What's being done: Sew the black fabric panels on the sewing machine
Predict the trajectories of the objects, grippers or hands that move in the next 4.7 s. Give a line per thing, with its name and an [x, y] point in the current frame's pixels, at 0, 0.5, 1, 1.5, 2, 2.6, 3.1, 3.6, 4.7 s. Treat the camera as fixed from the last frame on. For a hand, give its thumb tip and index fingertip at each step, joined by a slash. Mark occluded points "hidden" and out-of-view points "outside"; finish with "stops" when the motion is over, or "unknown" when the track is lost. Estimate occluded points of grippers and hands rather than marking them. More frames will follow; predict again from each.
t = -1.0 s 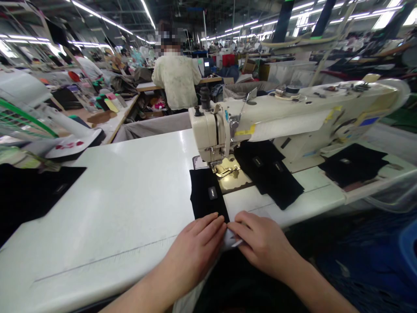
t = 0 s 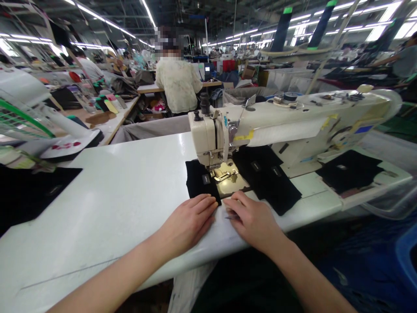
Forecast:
black fabric panel with label: [201, 182] [199, 174] [195, 168] [192, 162] [190, 161] [153, 172] [151, 177] stops
black fabric panel with label: [279, 187] [275, 182] [274, 185] [273, 185] [270, 186] [256, 209] [238, 269] [223, 227] [206, 227]
small thread snips: [231, 215] [278, 189] [276, 184] [275, 179] [300, 187] [281, 214] [278, 249] [262, 199] [267, 228]
left hand: [214, 218]/[220, 207] [211, 204]/[217, 195] [209, 192]/[214, 186] [207, 183]/[211, 177] [207, 183]/[211, 178] [173, 199]/[176, 186] [245, 291]/[244, 259] [223, 216]/[221, 212] [191, 191]/[192, 194]
right hand: [234, 210]/[226, 204] [270, 186]/[274, 181] [269, 182]/[273, 182] [272, 179]/[274, 183] [282, 178]/[288, 180] [256, 212]/[260, 206] [245, 245]/[244, 240] [238, 200]/[240, 200] [244, 233]/[251, 242]

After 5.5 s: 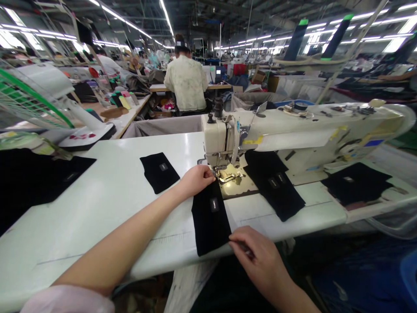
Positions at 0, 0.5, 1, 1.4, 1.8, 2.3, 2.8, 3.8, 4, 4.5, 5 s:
black fabric panel with label: [210, 217] [209, 214] [209, 213] [209, 212] [209, 210] [209, 204] [208, 194] [204, 172] [203, 169] [198, 161] [197, 159]
black fabric panel with label: [278, 191] [278, 191] [278, 191] [278, 191] [278, 191] [278, 191] [278, 191] [274, 188] [273, 189] [272, 188] [265, 197]
small thread snips: [246, 250] [237, 253] [235, 251] [232, 249] [232, 245] [235, 253] [233, 237] [278, 187] [280, 186] [288, 184] [302, 209]
left hand: [213, 179]/[210, 182] [212, 176]/[209, 180] [212, 175]/[209, 179] [212, 175]/[208, 178] [211, 174]/[208, 176] [214, 249]/[225, 239] [216, 235]/[224, 227] [214, 200]/[221, 195] [214, 194]/[220, 191] [213, 182]/[217, 180] [212, 181]/[217, 178]
right hand: [237, 243]/[229, 244] [237, 245]/[227, 246] [237, 245]/[227, 246] [238, 246]/[227, 245] [237, 245]/[226, 242] [239, 249]/[226, 241] [235, 235]/[224, 229] [274, 186]/[274, 182] [277, 186]/[280, 182] [281, 183]/[282, 185] [281, 202]/[283, 201]

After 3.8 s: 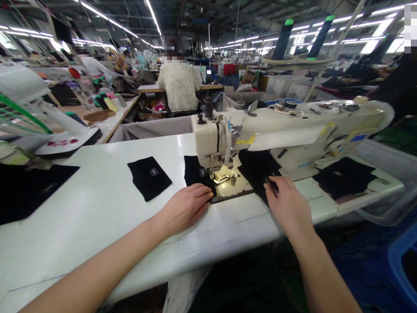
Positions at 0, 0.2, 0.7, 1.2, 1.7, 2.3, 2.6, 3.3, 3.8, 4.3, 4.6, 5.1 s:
black fabric panel with label: [149, 177] [149, 177] [149, 177] [149, 177] [121, 180] stops
black fabric panel with label: [198, 175] [196, 172] [191, 164] [190, 162] [158, 171] [159, 177] stops
black fabric panel with label: [268, 187] [268, 188] [267, 187] [260, 198] [225, 219] [204, 227] [204, 221] [206, 217] [206, 216] [205, 214] [205, 206] [203, 193]
small thread snips: [272, 186] [274, 185] [282, 182] [297, 208] [264, 226] [247, 244] [244, 250] [238, 254] [233, 251] [232, 249] [235, 257] [231, 234]
left hand: [209, 203]/[217, 197] [209, 197]/[215, 194] [207, 185]/[211, 183] [206, 184]/[211, 180] [180, 188]/[181, 188] [203, 183]/[202, 187] [205, 182]/[200, 186] [206, 178]/[203, 182] [207, 177]/[202, 181] [206, 186]/[203, 179] [213, 252]/[224, 240] [215, 234]/[221, 222]
right hand: [268, 185]/[268, 181] [272, 185]/[274, 180] [276, 182]/[277, 183] [276, 201]/[279, 201] [244, 221]/[246, 224] [231, 240]/[228, 241] [226, 248]/[226, 243] [234, 243]/[225, 246] [238, 247]/[227, 246] [236, 245]/[225, 244] [236, 248]/[224, 243] [231, 232]/[222, 227]

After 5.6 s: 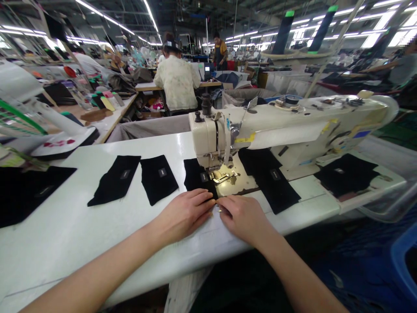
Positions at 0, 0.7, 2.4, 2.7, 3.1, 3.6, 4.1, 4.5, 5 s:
black fabric panel with label: [116, 179] [116, 179] [98, 184] [62, 193] [70, 190] stops
black fabric panel with label: [159, 178] [159, 178] [125, 184] [94, 195] stops
black fabric panel with label: [199, 180] [193, 164] [163, 169] [135, 173] stops
black fabric panel with label: [276, 184] [276, 184] [306, 202] [285, 225] [233, 279] [224, 218] [204, 224] [205, 221] [206, 218]
small thread snips: [223, 210] [265, 198] [345, 206] [323, 209] [287, 214] [282, 200] [246, 247] [244, 255] [237, 256]
left hand: [212, 214]/[217, 204] [208, 188]/[210, 183] [163, 193]/[171, 182] [155, 198]/[163, 188] [215, 266]/[230, 249] [199, 202]/[193, 202] [206, 181]/[200, 186] [205, 180]/[203, 184] [207, 177]/[202, 183]
right hand: [225, 210]/[219, 208] [264, 195]/[257, 191] [318, 196]/[325, 195] unknown

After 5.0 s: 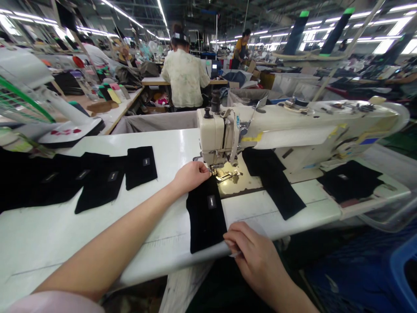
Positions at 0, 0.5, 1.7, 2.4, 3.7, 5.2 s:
black fabric panel with label: [207, 214] [207, 213] [206, 200] [204, 182] [196, 159] hidden
black fabric panel with label: [282, 191] [282, 191] [282, 191] [282, 191] [282, 191] [268, 182]
small thread snips: [236, 252] [234, 251] [231, 248] [226, 218] [226, 205] [307, 207]
left hand: [209, 174]/[204, 179] [209, 174]/[205, 178] [212, 244]/[222, 235] [213, 220]/[221, 212] [207, 183]/[213, 181] unknown
right hand: [236, 242]/[225, 244] [235, 242]/[224, 244] [240, 246]/[221, 236] [230, 218]/[219, 210] [233, 206]/[222, 200] [294, 198]/[289, 201]

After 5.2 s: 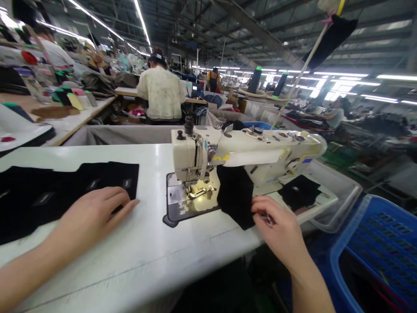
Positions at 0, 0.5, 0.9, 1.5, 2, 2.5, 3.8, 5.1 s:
black fabric panel with label: [237, 198] [208, 247] [169, 256] [175, 234] [175, 234] [177, 241] [178, 235] [178, 207]
small thread snips: [268, 219] [247, 226] [232, 254] [211, 246] [219, 253] [214, 279] [205, 268] [202, 247]
right hand: [258, 212]/[254, 215] [226, 222]/[221, 220] [212, 252]/[211, 252] [199, 250]/[200, 240] [203, 255]/[203, 247] [207, 269]/[195, 268] [209, 266]/[198, 266] [203, 244]/[195, 241]

